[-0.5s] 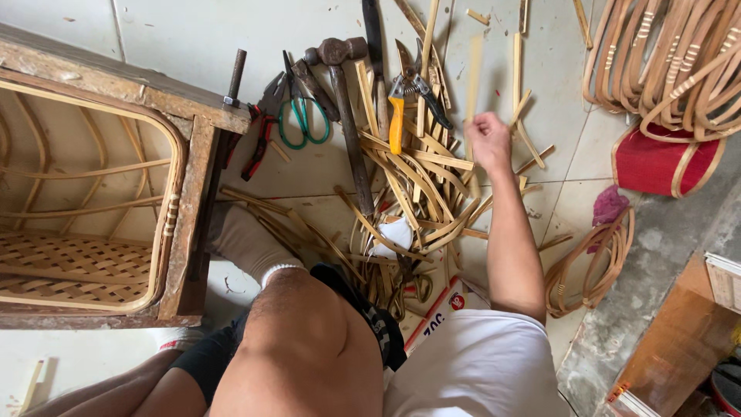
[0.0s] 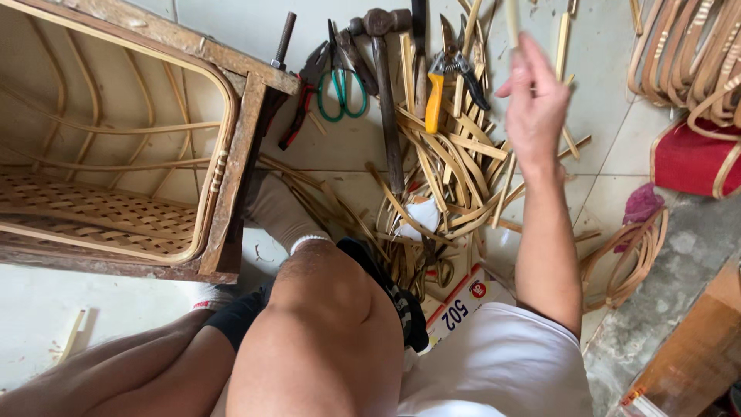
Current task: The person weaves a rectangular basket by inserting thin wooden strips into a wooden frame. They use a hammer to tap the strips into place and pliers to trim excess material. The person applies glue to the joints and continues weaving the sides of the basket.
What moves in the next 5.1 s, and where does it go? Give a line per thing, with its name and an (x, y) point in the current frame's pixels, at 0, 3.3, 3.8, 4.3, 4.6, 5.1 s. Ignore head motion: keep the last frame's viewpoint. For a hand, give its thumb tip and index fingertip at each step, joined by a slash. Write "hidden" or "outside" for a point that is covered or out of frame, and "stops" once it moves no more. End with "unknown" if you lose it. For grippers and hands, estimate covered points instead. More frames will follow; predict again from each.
woven basket in wooden frame: (116, 145) hidden hidden (84, 177) (99, 158) (25, 195)
thick bamboo strip: (515, 70) outside outside outside stops
right hand: (516, 63)/(522, 37) outside unknown

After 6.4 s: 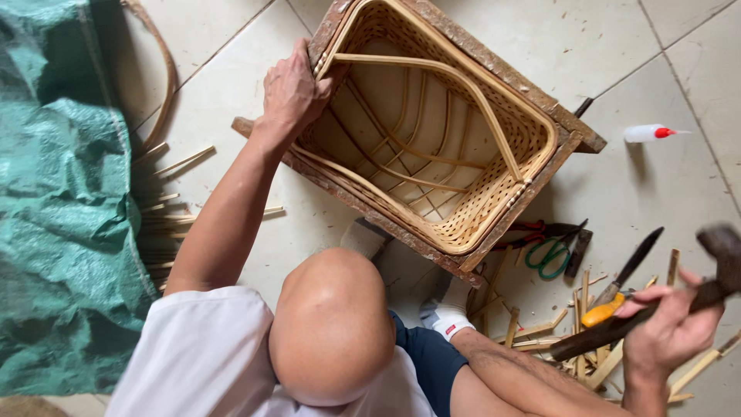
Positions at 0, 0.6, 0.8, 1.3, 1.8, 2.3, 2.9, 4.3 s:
woven basket in wooden frame: (423, 133) (412, 131) (410, 129) (421, 131) (430, 116) (445, 129) (425, 135) (416, 124)
hammer: (654, 310) (441, 34) (443, 37) (412, 55) (380, 84) (336, 163) (406, 182) (565, 262)
thick bamboo strip: (455, 73) (455, 73) (455, 73) (455, 73) (455, 73) (455, 73) (455, 73) (441, 68)
left hand: (330, 79)/(303, 50) (342, 86)/(318, 69) (343, 89)/(321, 71) (326, 112)/(302, 94) (332, 109)/(305, 95) (283, 35)/(313, 85) (275, 70)/(291, 104) (459, 98)/(468, 75)
right hand: (685, 286)/(673, 280) outside (412, 3)/outside (392, 47)/(382, 27) (369, 79)/(363, 60) (322, 168)/(326, 142) (394, 189)/(395, 156) (564, 228)/(561, 225)

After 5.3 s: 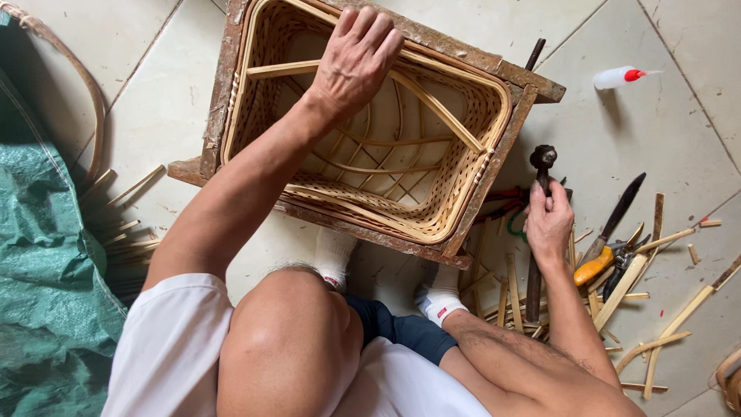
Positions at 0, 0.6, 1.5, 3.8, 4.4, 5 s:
woven basket in wooden frame: (365, 122) (372, 118) (370, 124) (371, 124) (387, 111) (391, 115)
hammer: (540, 226) (549, 193) (552, 204) (552, 204) (570, 178) (436, 22)
left hand: (384, 39)/(386, 37) (335, 13)/(349, 3) (336, 1)/(334, 20) (407, 43)/outside (431, 53)/outside (439, 60)/outside
right hand: (533, 185)/(533, 187) (538, 166)/(552, 157) (415, 33)/(404, 43) (567, 191)/(590, 187) (555, 159)/(577, 160) (420, 16)/(431, 14)

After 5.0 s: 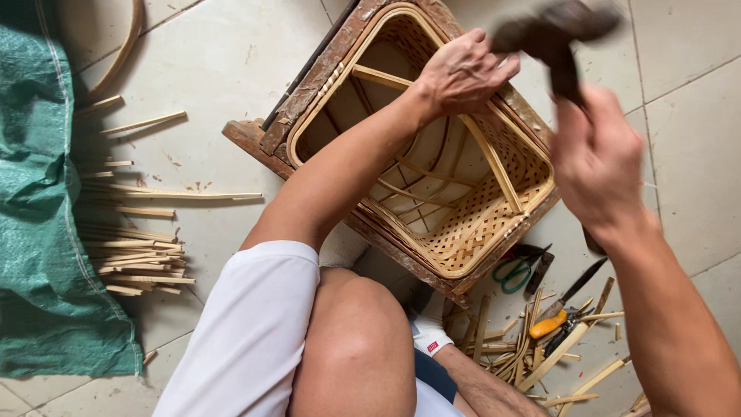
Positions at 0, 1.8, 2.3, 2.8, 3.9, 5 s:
hammer: (577, 116) (544, 281) (544, 284) (535, 295) (489, 269) (489, 269)
wide flat bamboo strip: (553, 357) (553, 357) (553, 357) (553, 357) (529, 365) (489, 280)
right hand: (567, 105)/(562, 103) (541, 271)/(543, 254) (543, 272)/(544, 252) (537, 276)/(539, 270) (512, 357)/(521, 359) (478, 319)/(490, 316)

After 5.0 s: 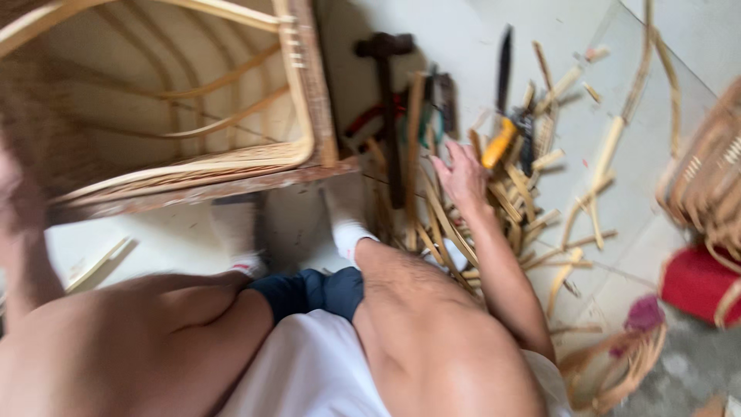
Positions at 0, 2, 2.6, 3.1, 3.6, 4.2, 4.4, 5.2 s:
woven basket in wooden frame: hidden (142, 78) (89, 65) (76, 66) (109, 94) (146, 81) (148, 78) (140, 87)
thin bamboo strip: hidden hidden (166, 49) (158, 34) (162, 63) stops

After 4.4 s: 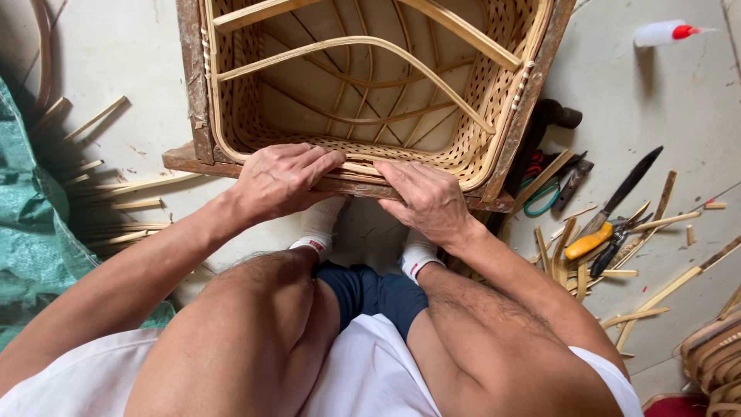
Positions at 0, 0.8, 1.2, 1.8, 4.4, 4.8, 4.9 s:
woven basket in wooden frame: (370, 70) (358, 75) (379, 91) (397, 88) hidden hidden (408, 78)
curved bamboo strip: hidden hidden hidden (544, 246) (489, 71) stops
left hand: (331, 195)/(337, 155) (346, 200)/(352, 163) (379, 207)/(389, 161) (401, 203)/(428, 154) unknown
right hand: (383, 204)/(380, 162) (388, 201)/(387, 167) (572, 187)/(583, 174) (571, 236)/(567, 238) (612, 96)/(624, 70) (517, 248)/(526, 237) (504, 254)/(510, 247)

